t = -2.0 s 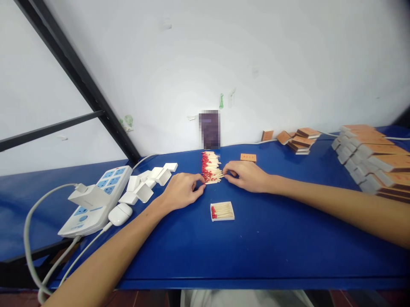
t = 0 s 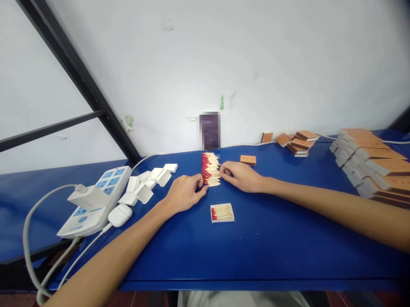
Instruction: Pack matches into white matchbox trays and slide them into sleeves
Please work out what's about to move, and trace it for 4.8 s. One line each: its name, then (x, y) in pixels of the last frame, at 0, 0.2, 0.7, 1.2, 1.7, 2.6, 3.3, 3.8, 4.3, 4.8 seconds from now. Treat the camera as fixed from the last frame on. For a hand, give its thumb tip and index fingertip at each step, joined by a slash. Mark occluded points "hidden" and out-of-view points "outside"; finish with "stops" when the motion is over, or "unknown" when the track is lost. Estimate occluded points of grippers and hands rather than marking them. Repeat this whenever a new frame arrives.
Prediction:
left hand: (207, 187)/(199, 190) (207, 187)/(200, 188) (206, 187)/(207, 181) (202, 189)/(206, 187) (203, 191)/(207, 189) (203, 192)/(207, 190) (200, 190)/(204, 188) (201, 189)/(205, 188) (202, 190)/(208, 188) (201, 189)/(204, 187)
right hand: (223, 175)/(224, 176) (221, 175)/(222, 177) (224, 182)/(224, 183) (223, 187)/(219, 190) (224, 189)/(220, 191) (222, 192)/(218, 193) stops

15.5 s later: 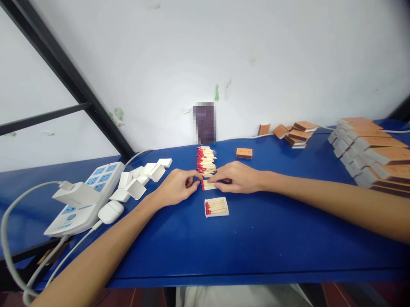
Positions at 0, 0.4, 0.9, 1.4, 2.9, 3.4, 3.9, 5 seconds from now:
left hand: (198, 183)/(203, 181) (198, 183)/(203, 182) (198, 183)/(203, 182) (197, 184)/(204, 181) (206, 186)/(205, 188) (206, 186)/(200, 188) (204, 187)/(202, 186) (207, 185)/(204, 183)
right hand: (217, 186)/(208, 186) (217, 187)/(208, 187) (217, 187)/(208, 188) (217, 189)/(208, 191) (215, 190)/(215, 188) (215, 186)/(216, 188) (212, 185)/(216, 184) (212, 183)/(214, 182)

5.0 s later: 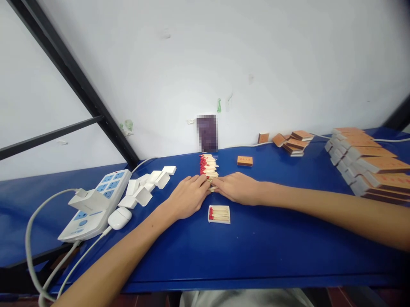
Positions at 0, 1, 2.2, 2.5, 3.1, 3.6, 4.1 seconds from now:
white matchbox tray with matches: (219, 214) (219, 214) (220, 212) (221, 212) (225, 207) (223, 202) (224, 202)
small bundle of red-tipped matches: (213, 188) (214, 188) (220, 208) (221, 210) (225, 206) (224, 201) (224, 201)
left hand: (211, 192)/(208, 190) (210, 193)/(210, 185) (203, 197)/(208, 201) (207, 200)/(205, 207) (202, 195)/(202, 202) (201, 195)/(201, 202) (202, 193)/(204, 199)
right hand: (216, 190)/(218, 189) (217, 192)/(220, 191) (225, 216)/(226, 209) (229, 226)/(226, 214) (234, 214)/(228, 204) (233, 213)/(226, 199) (230, 195)/(221, 195)

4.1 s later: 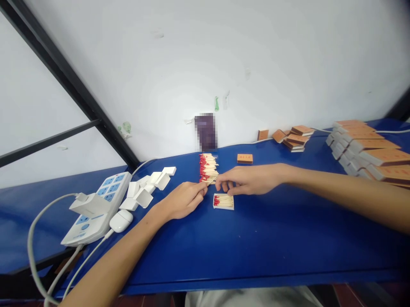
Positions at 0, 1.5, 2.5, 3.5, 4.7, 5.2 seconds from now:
left hand: (202, 193)/(204, 199) (200, 192)/(205, 192) (203, 191)/(205, 196) (195, 186)/(199, 190) (206, 186)/(208, 187) (205, 188)/(206, 190)
right hand: (230, 194)/(221, 194) (220, 210)/(218, 195) (218, 181)/(212, 182) (221, 188)/(220, 188) (222, 184)/(223, 184) (222, 184)/(222, 185)

